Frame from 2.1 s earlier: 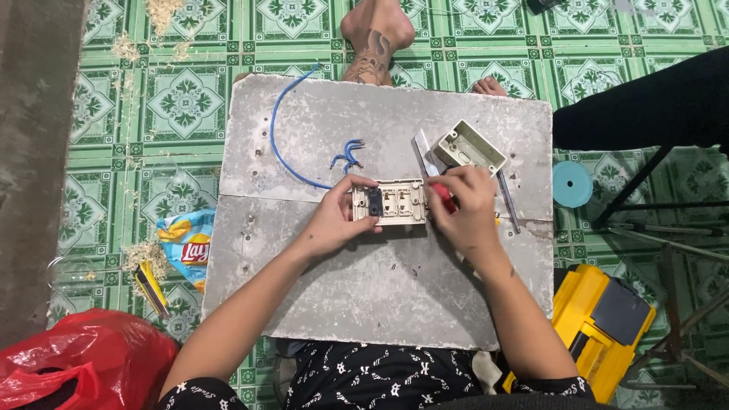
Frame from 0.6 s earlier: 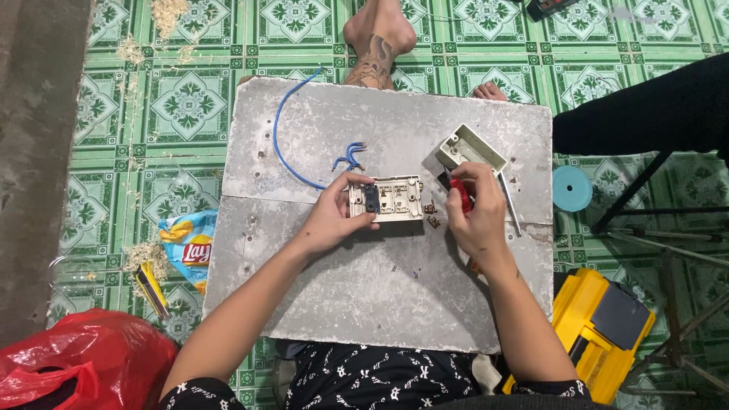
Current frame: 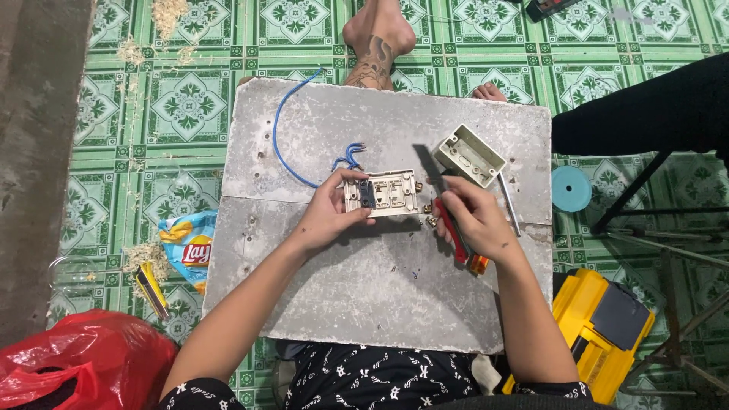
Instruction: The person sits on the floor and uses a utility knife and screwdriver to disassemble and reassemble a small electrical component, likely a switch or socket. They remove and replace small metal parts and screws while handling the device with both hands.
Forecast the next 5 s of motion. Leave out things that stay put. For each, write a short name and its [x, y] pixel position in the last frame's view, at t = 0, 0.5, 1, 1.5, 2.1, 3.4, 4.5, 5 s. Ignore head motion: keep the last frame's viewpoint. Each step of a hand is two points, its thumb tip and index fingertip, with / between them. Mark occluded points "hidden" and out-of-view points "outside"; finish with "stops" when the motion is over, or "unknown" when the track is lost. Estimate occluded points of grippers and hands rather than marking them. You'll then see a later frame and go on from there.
red utility knife: [447, 216] [438, 216] [472, 232] [496, 208] [472, 218] [461, 228] stops
right hand: [450, 194]/[431, 178] [430, 221]/[412, 197] [484, 208]/[446, 192] [480, 210]/[442, 200] [440, 213]/[424, 197] [423, 222]/[409, 212] stops

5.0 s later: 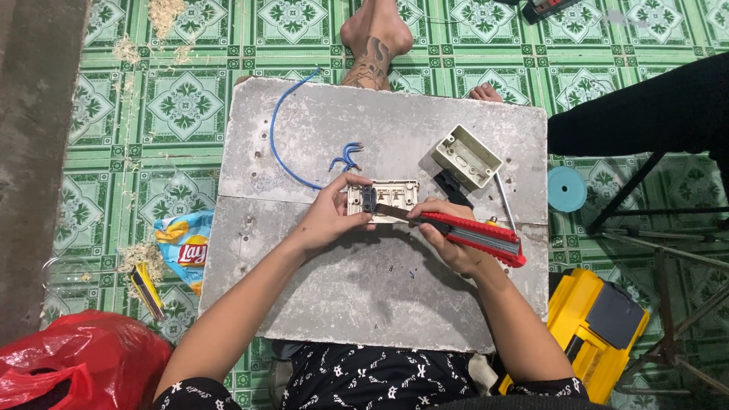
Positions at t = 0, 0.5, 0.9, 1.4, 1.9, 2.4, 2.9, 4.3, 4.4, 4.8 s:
red utility knife: [459, 230] [453, 232] [452, 238] [453, 240] [450, 242] [449, 240] [448, 240] [466, 224] [466, 215] [461, 254]
right hand: [421, 223]/[408, 217] [416, 229]/[405, 224] [411, 235]/[403, 230] [418, 236]/[408, 224] [416, 237]/[407, 228] [422, 236]/[410, 228] [416, 236]/[407, 226] [432, 205]/[425, 190] [439, 188]/[437, 172] [419, 199]/[415, 180]

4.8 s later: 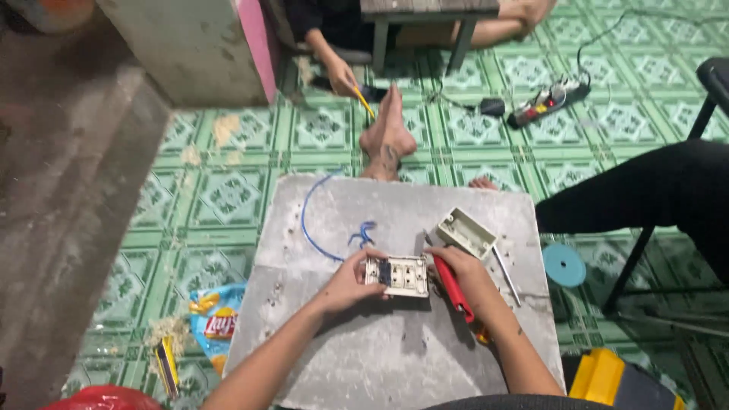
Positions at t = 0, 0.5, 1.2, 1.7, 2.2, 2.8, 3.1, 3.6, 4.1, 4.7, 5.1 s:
cream socket plate with black insert: [396, 276] [395, 273] [393, 266] [390, 258] [391, 265] [392, 255] [395, 254] [395, 258] [397, 259] [397, 264] [398, 266]
red utility knife: [450, 282] [451, 308] [445, 329] [432, 296] stops
left hand: [385, 292]/[385, 257] [380, 289]/[385, 258] [378, 285]/[380, 250] [376, 278]/[375, 244] [377, 284]/[379, 250] [383, 273]/[379, 237] [384, 272]/[382, 236] [391, 280]/[388, 242] [390, 281]/[389, 243] stops
right hand: [432, 269]/[427, 252] [440, 285]/[429, 261] [448, 289]/[428, 272] [465, 285]/[439, 276] [456, 276]/[438, 272] [438, 276]/[435, 258] [441, 253]/[440, 240] [394, 273]/[391, 267] [396, 271]/[395, 269] [402, 274]/[404, 273] [401, 277]/[404, 274]

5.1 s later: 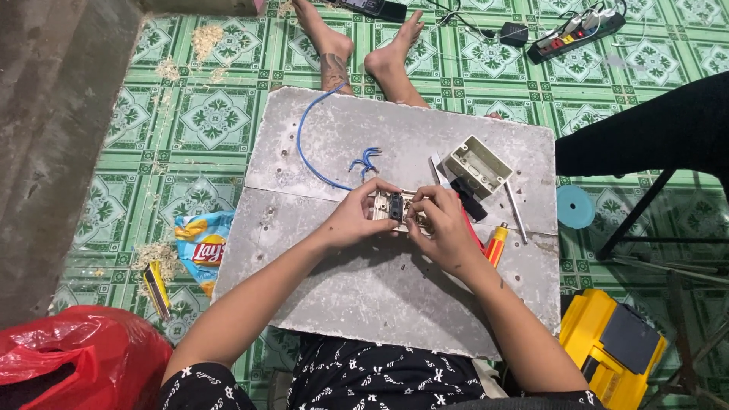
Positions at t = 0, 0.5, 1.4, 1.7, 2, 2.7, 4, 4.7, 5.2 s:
right hand: [406, 221]/[409, 218] [402, 223]/[406, 218] [403, 216]/[402, 215] [409, 215]/[405, 211] [402, 223]/[399, 211] [403, 222]/[398, 215] [403, 221]/[396, 208] stops

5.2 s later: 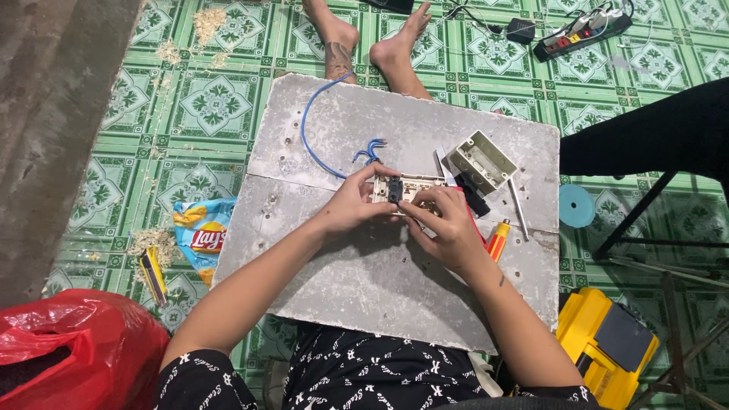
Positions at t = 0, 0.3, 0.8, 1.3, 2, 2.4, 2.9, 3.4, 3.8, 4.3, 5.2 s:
cream socket plate with black insert: [406, 192] [405, 193] [405, 195] [406, 194] [405, 196] [405, 195] [406, 197] [405, 198] [406, 201] [406, 199] [395, 176]
left hand: [394, 211]/[396, 174] [394, 211]/[396, 173] [394, 212]/[396, 176] [395, 212]/[397, 175] [394, 213]/[396, 176] [395, 212]/[396, 177] [395, 212]/[397, 177] [393, 215]/[395, 179] [392, 220]/[398, 183] [396, 217]/[398, 180] [386, 193]/[380, 156]
right hand: [406, 216]/[399, 205] [405, 216]/[399, 207] [406, 217]/[400, 207] [407, 216]/[403, 204] [404, 217]/[398, 209] [406, 218]/[401, 205] [405, 220]/[400, 208] [407, 222]/[400, 208] [407, 223]/[403, 211] [409, 219]/[410, 204] [440, 228]/[437, 221]

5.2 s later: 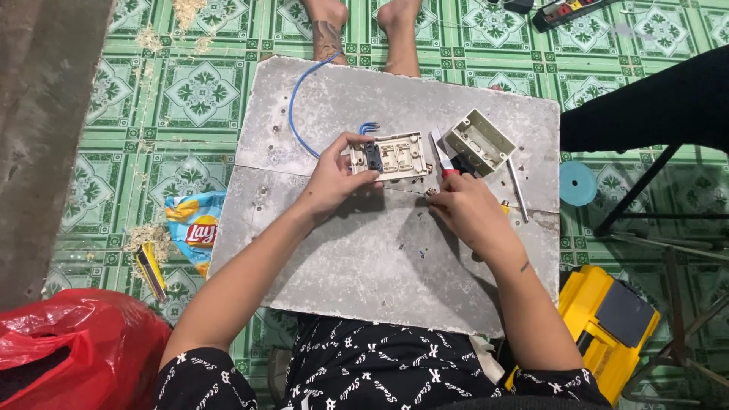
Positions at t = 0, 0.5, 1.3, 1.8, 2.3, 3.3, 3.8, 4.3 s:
cream socket plate with black insert: [388, 158] [397, 168] [406, 185] stops
left hand: [379, 177]/[372, 138] [385, 188]/[381, 147] [397, 208]/[398, 166] stops
right hand: [436, 211]/[434, 203] [445, 191]/[444, 182] [413, 194]/[410, 199] [407, 198]/[406, 201] [405, 199]/[404, 201] [401, 206]/[405, 206] [398, 208]/[403, 208] [406, 202]/[404, 204]

